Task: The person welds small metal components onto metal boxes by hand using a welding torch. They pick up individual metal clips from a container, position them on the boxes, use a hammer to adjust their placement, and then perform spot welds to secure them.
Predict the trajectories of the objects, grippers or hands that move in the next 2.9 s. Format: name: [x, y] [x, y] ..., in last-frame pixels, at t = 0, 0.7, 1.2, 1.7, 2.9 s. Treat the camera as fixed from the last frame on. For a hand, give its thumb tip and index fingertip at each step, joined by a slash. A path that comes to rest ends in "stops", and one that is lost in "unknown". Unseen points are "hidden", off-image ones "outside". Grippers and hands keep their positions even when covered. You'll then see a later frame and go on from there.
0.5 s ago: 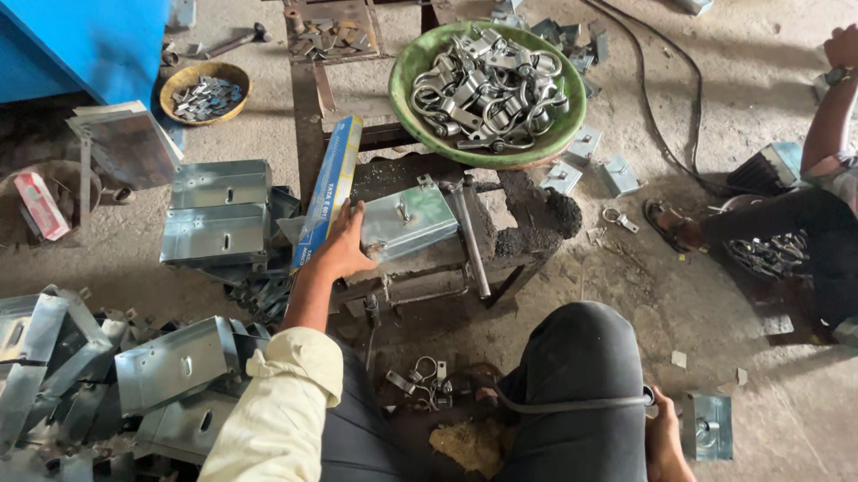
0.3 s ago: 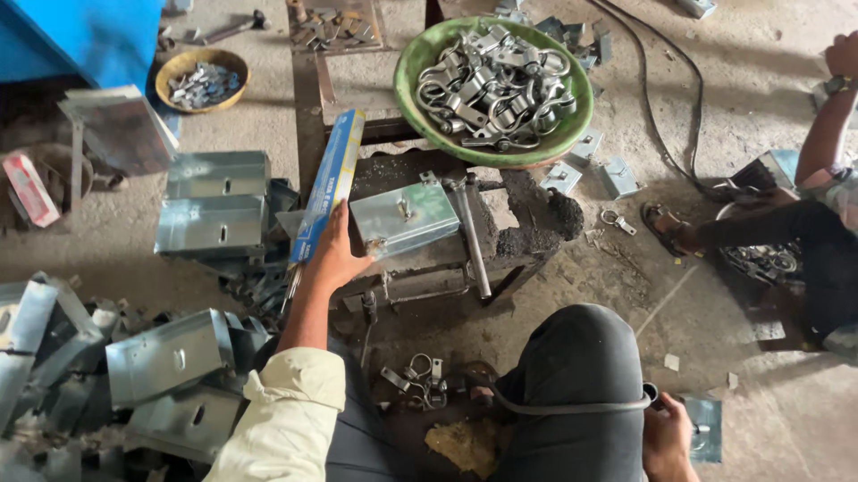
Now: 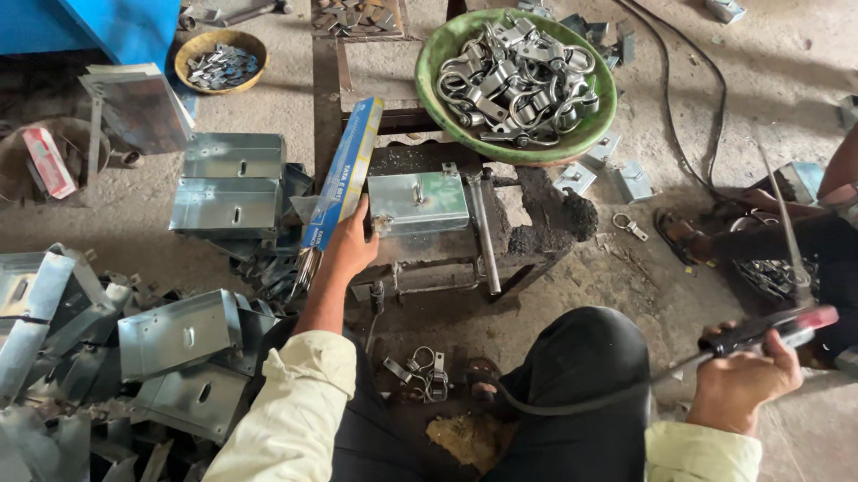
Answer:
red and black welding electrode holder with rod: [775, 329] [569, 297] [556, 293] [559, 290] [561, 283]
left hand: [379, 236]/[363, 194] [352, 246]/[337, 221] [354, 243]/[343, 221] stops
right hand: [767, 345]/[766, 320] [527, 322]/[586, 288] [522, 321]/[559, 288] [523, 320]/[557, 288] [525, 314]/[557, 283]

